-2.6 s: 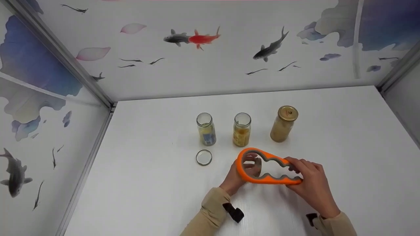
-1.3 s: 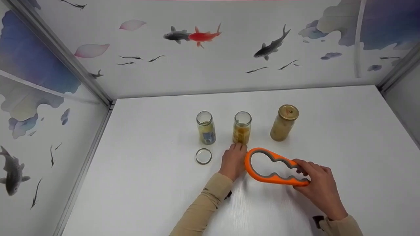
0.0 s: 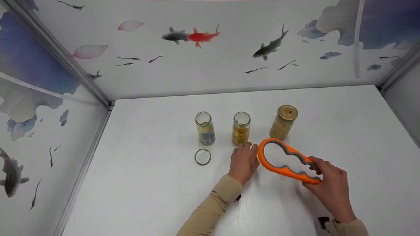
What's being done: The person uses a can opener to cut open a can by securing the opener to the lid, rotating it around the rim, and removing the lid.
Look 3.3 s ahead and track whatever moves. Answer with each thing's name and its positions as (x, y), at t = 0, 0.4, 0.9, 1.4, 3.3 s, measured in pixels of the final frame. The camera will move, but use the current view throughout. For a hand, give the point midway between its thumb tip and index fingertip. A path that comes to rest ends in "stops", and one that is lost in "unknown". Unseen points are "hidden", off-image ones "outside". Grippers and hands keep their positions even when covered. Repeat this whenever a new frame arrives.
orange and gray jar opener: (289, 163) (298, 155) (302, 153) (307, 153) (314, 145)
glass jar of pale yellow fruit: (282, 126) (282, 126) (282, 126) (283, 125) (279, 136)
gold jar lid with dark mark: (287, 112) (287, 112) (287, 112) (287, 112) (283, 128)
left hand: (260, 154) (266, 149) (273, 142) (280, 131) (289, 138)
right hand: (308, 170) (316, 166) (318, 166) (322, 167) (330, 159)

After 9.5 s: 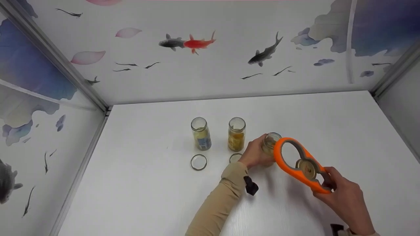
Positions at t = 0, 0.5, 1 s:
glass jar of pale yellow fruit: (270, 146) (274, 138) (278, 133)
left hand: (279, 150) (283, 141) (284, 137)

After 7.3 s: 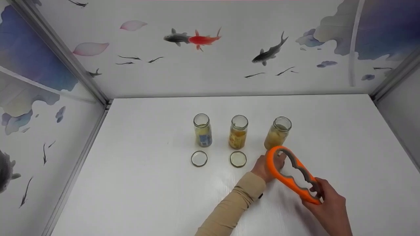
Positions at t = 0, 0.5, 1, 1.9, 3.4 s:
orange and gray jar opener: (293, 175) (293, 175) (290, 176) (269, 188) hidden
right hand: (308, 188) (307, 189) (304, 190) (292, 194) unknown

